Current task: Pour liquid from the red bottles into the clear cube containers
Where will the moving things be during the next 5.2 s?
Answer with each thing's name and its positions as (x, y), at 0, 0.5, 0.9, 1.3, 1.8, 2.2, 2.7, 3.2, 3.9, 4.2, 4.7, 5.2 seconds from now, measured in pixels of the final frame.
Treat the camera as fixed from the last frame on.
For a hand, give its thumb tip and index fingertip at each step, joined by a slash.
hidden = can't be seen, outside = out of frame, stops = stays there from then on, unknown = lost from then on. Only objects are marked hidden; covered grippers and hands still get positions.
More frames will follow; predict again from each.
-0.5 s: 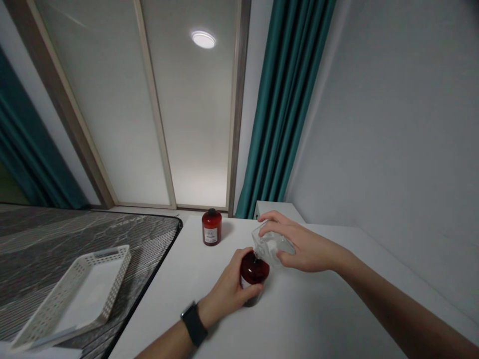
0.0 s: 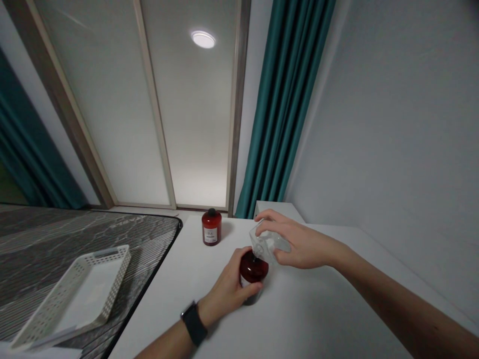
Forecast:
red bottle with white label: (253, 273) (253, 274) (251, 271) (250, 270) (248, 269) (247, 267) (236, 259) (233, 256) (234, 256) (235, 256) (237, 258) (253, 270)
clear cube container: (267, 242) (266, 243) (270, 243) (276, 248) (273, 252) (279, 244) (269, 252) (262, 252) (262, 243) (263, 243) (265, 251) (270, 235)
left hand: (258, 285)/(254, 248) (258, 285)/(254, 249) (257, 282)/(251, 248) (254, 280)/(249, 247) (251, 276)/(246, 244) (248, 272)/(246, 243) (236, 261)/(234, 236) (234, 258)/(230, 234) (234, 259)/(231, 236) (237, 259)/(233, 235) (238, 261)/(234, 236) (247, 259)/(242, 236)
right hand: (276, 253)/(257, 242) (273, 254)/(254, 242) (279, 252)/(261, 238) (281, 253)/(271, 238) (286, 259)/(280, 233) (289, 248)/(280, 232) (272, 262)/(276, 234) (267, 266)/(268, 239) (264, 256)/(267, 233) (265, 255)/(268, 232) (268, 265)/(269, 239) (271, 246)/(278, 223)

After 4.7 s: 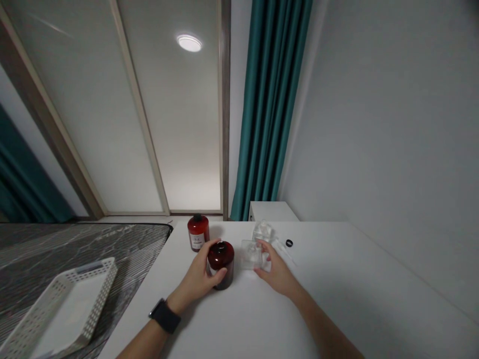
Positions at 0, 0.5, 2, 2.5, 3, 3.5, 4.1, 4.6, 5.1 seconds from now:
red bottle with white label: (221, 264) (236, 277) stops
clear cube container: (252, 254) (256, 238) (238, 233) (238, 233) (238, 233) (238, 235) (238, 237) stops
left hand: (224, 267)/(220, 242) (231, 265)/(227, 241) (229, 246)/(234, 213) (227, 249)/(233, 219) (225, 250)/(232, 222) (226, 249)/(236, 222) (230, 249)/(236, 225) (228, 248)/(237, 226) (225, 248)/(235, 229)
right hand: (256, 268)/(257, 242) (257, 250)/(264, 225) (248, 244)/(239, 219) (250, 246)/(239, 215) (251, 247)/(238, 217) (253, 248)/(239, 220) (253, 246)/(239, 223) (252, 245)/(240, 226) (254, 243)/(240, 229)

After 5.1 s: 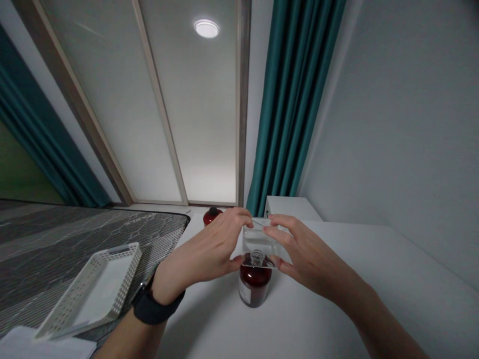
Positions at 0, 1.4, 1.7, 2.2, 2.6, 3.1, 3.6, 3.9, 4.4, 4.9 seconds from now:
red bottle with white label: (254, 280) (254, 280) (254, 280) (254, 280) (254, 280) (255, 282) (252, 278) (249, 273) stops
clear cube container: (258, 245) (259, 233) (258, 228) (267, 233) (280, 252) (280, 256) stops
left hand: (243, 254)/(256, 234) (246, 243)/(253, 206) (249, 228)/(251, 212) (249, 228)/(252, 217) (246, 260)/(247, 244) (265, 289)/(255, 255) (257, 282)/(251, 252) (254, 274)/(246, 248) (252, 271)/(246, 247) (252, 269)/(246, 247)
right hand: (278, 250)/(262, 233) (268, 248)/(261, 217) (267, 245)/(266, 214) (271, 249)/(274, 225) (284, 269)/(288, 250) (284, 272)/(287, 255) (287, 273)/(292, 245) (289, 269)/(293, 242) (323, 252)/(316, 237) (312, 248)/(312, 243)

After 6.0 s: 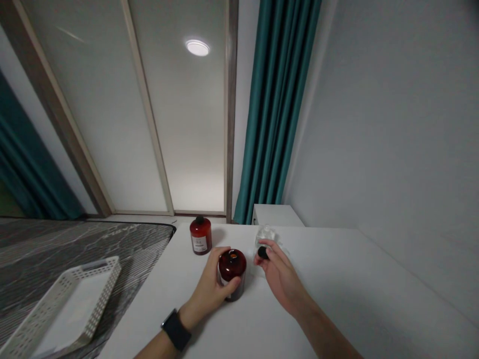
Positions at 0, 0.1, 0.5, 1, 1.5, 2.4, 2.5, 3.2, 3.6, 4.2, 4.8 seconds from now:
small black bottle cap: (263, 252) (264, 249) (247, 241) (235, 254) stops
right hand: (267, 248)/(260, 244) (268, 243)/(260, 242) (250, 242)/(251, 242) (240, 255)/(236, 250) (240, 259)/(233, 255) (240, 263)/(235, 256) (240, 263)/(235, 256) (240, 264)/(236, 257) (240, 263)/(235, 255) (241, 264)/(236, 248) (240, 265)/(235, 246)

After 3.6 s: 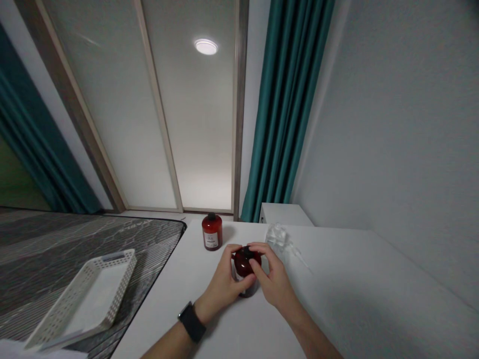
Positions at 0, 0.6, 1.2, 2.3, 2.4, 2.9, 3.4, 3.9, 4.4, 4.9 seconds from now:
left hand: (250, 274)/(244, 250) (251, 274)/(244, 250) (251, 274)/(245, 249) (253, 274)/(244, 250) (253, 275)/(244, 250) (253, 275)/(244, 251) (250, 268)/(246, 250) (248, 259)/(244, 258) (249, 259)/(246, 259) (246, 264)/(243, 247)
right hand: (254, 260)/(249, 252) (254, 260)/(249, 245) (253, 262)/(248, 242) (251, 258)/(246, 239) (251, 258)/(246, 239) (251, 258)/(247, 238) (257, 257)/(257, 238) (249, 269)/(250, 243) (249, 272)/(250, 241) (259, 259)/(258, 245)

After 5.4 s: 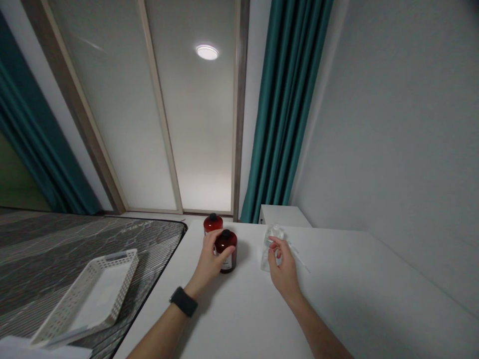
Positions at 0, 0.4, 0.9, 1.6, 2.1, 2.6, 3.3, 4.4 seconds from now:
clear cube container: (268, 259) (268, 259) (268, 259) (265, 272) (267, 271) (267, 270) (269, 274) (269, 276)
white spray pump with thin tube: (298, 255) (298, 255) (298, 255) (298, 255) (298, 255) (296, 248) (289, 258) (275, 256)
left hand: (230, 245)/(225, 232) (220, 248)/(220, 237) (255, 284)/(260, 264) (257, 281)/(254, 254) (256, 279)/(254, 255) (257, 279)/(254, 254) (259, 284)/(258, 258) (262, 287)/(260, 259)
right hand: (271, 249)/(268, 239) (287, 240)/(285, 233) (280, 256)/(280, 243) (270, 274)/(268, 250) (299, 249)/(297, 244) (293, 252)/(294, 249) (286, 247)/(285, 248) (271, 263)/(272, 257)

